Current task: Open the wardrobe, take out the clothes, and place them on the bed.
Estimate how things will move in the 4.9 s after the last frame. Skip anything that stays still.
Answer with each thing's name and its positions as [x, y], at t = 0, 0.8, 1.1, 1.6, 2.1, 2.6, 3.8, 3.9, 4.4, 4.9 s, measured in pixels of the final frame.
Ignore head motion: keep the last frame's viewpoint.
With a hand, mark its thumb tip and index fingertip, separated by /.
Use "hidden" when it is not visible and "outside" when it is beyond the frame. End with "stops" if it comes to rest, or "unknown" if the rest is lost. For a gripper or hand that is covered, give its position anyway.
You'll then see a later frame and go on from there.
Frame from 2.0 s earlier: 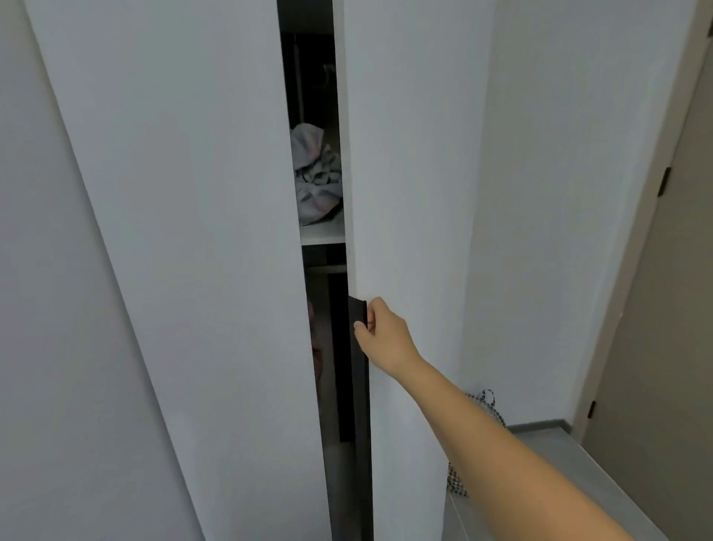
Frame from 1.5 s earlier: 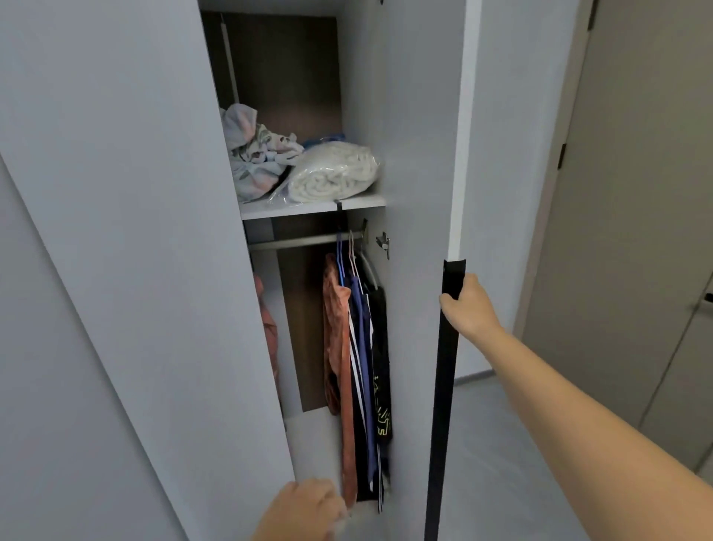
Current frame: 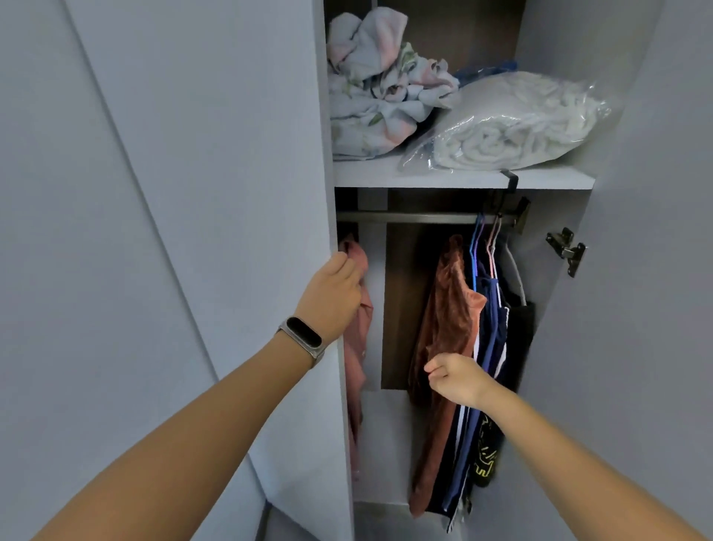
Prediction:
plain white wardrobe door: [251, 223] [122, 297] [179, 346] [179, 346] [179, 346] [179, 346] [179, 346] [179, 346] [179, 346] hidden
pink pajama shirt on hanger: [355, 340] [355, 340] [355, 340] [355, 340] [355, 340] [348, 317] [378, 318] [365, 323] [390, 337] [412, 332]
rust velvet garment on hanger: [446, 340] [446, 340] [446, 340] [446, 340] [452, 338] [427, 345] [399, 355] [393, 348] [414, 363] [443, 373]
left hand: [342, 301]/[339, 301] [267, 404]/[260, 406] [380, 369]/[382, 367] [390, 339]/[393, 335] [400, 297]/[404, 292] [368, 281]/[375, 277] [339, 276]/[338, 263] [331, 282]/[330, 269] [370, 274]/[375, 265] [389, 278]/[398, 272]
right hand: [434, 379]/[424, 371] [450, 389]/[438, 383] [437, 356]/[422, 354] [470, 336]/[464, 327] [461, 272]/[476, 262] [419, 264]/[418, 267] [385, 250]/[387, 245] [375, 251]/[370, 249] [394, 261]/[391, 264] [417, 260]/[413, 273]

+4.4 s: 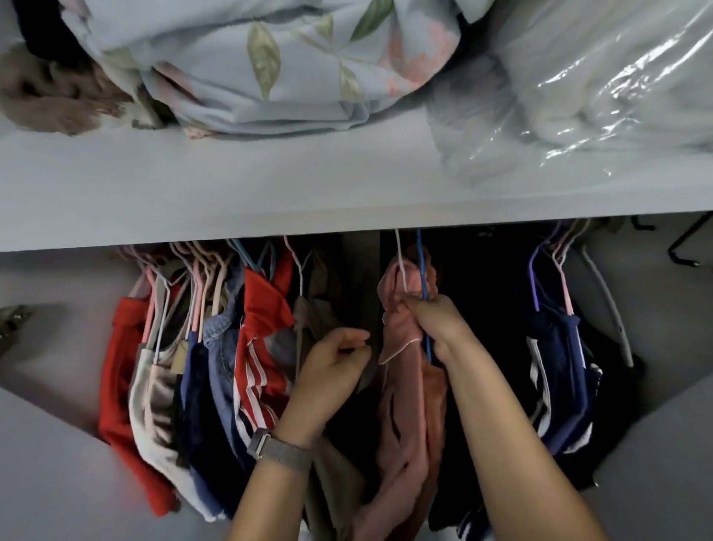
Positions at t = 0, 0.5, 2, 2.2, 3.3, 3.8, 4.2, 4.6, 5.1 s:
pink pajama shirt on hanger: [401, 413] [439, 428] hidden hidden hidden hidden hidden hidden hidden
rust velvet garment on hanger: [435, 424] [483, 463] hidden hidden hidden hidden hidden hidden hidden
left hand: [365, 349]/[373, 333] [401, 355]/[417, 345] unknown
right hand: [399, 297]/[393, 302] [446, 310]/[443, 341] unknown

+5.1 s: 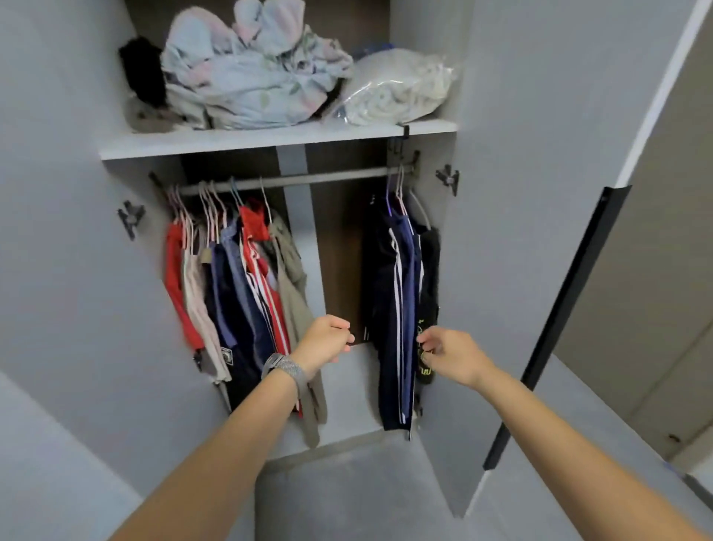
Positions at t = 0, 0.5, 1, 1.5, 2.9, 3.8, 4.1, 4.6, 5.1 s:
olive zip jacket on hanger: [296, 312] [296, 312] [302, 330] [309, 334] [469, 408] hidden hidden hidden hidden
navy jacket with white stripes on hanger: [387, 312] [387, 312] [381, 296] [343, 301] [446, 293] hidden hidden hidden hidden
left hand: [344, 332]/[351, 325] [316, 270]/[314, 265] [290, 247]/[285, 243] [299, 247]/[298, 241] [511, 305]/[496, 302] unknown
right hand: [427, 358]/[417, 343] [378, 248]/[377, 238] [371, 233]/[373, 220] [327, 238]/[330, 230] [496, 327]/[510, 340] unknown

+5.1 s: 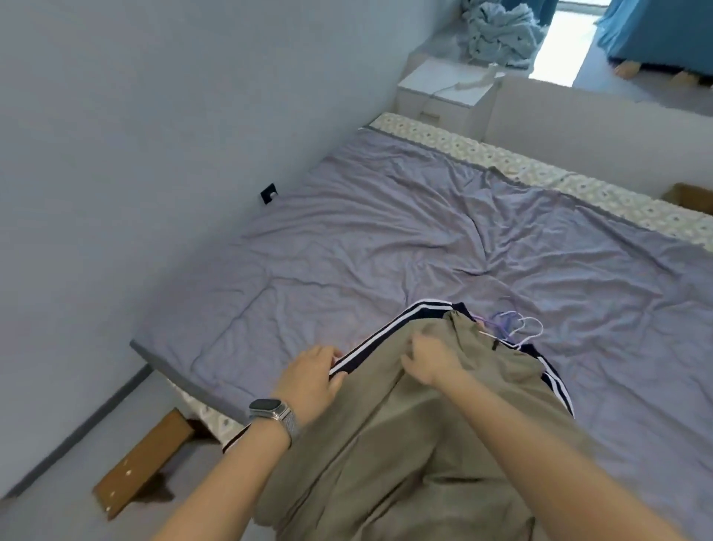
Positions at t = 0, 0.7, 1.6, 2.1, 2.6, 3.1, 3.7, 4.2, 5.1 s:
right hand: [404, 355]/[415, 343] outside unknown

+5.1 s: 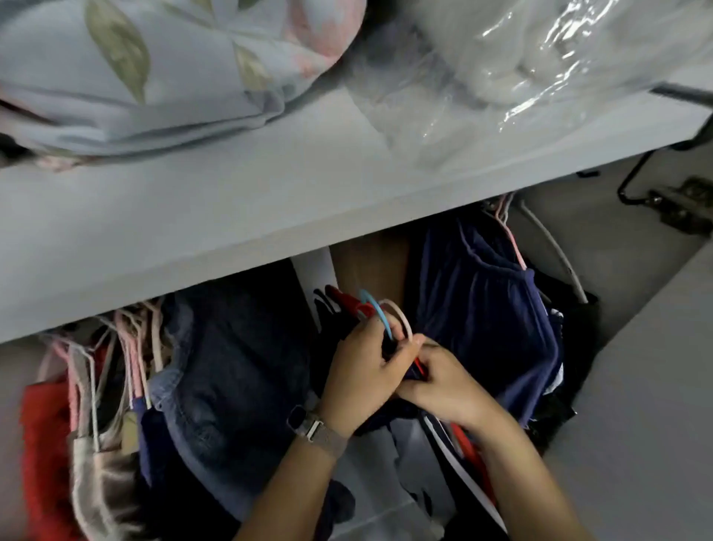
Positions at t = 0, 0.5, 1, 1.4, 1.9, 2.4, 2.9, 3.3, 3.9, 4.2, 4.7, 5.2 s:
red and white jacket on hanger: [462, 446] [364, 336] [605, 494] outside hidden hidden hidden hidden hidden hidden hidden hidden
navy and white jacket on hanger: [407, 457] [422, 471] outside outside hidden hidden hidden hidden hidden hidden hidden hidden
left hand: [422, 335]/[404, 338] [485, 368]/[479, 393] outside unknown
right hand: [397, 389]/[386, 376] [441, 435]/[452, 410] outside unknown

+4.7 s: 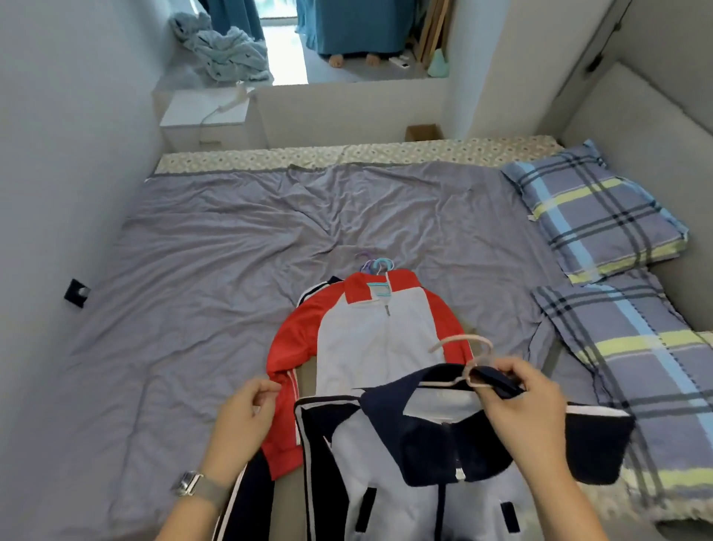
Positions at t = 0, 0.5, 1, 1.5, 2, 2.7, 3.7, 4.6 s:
navy and white jacket on hanger: [435, 469] [386, 363] [382, 389] [382, 389] [382, 389] hidden hidden hidden
left hand: [272, 397]/[285, 393] [278, 422]/[289, 414] [278, 446]/[280, 422] outside unknown
right hand: [471, 380]/[478, 375] [396, 239]/[409, 207] [377, 421]/[378, 387] [362, 492]/[347, 433] outside unknown

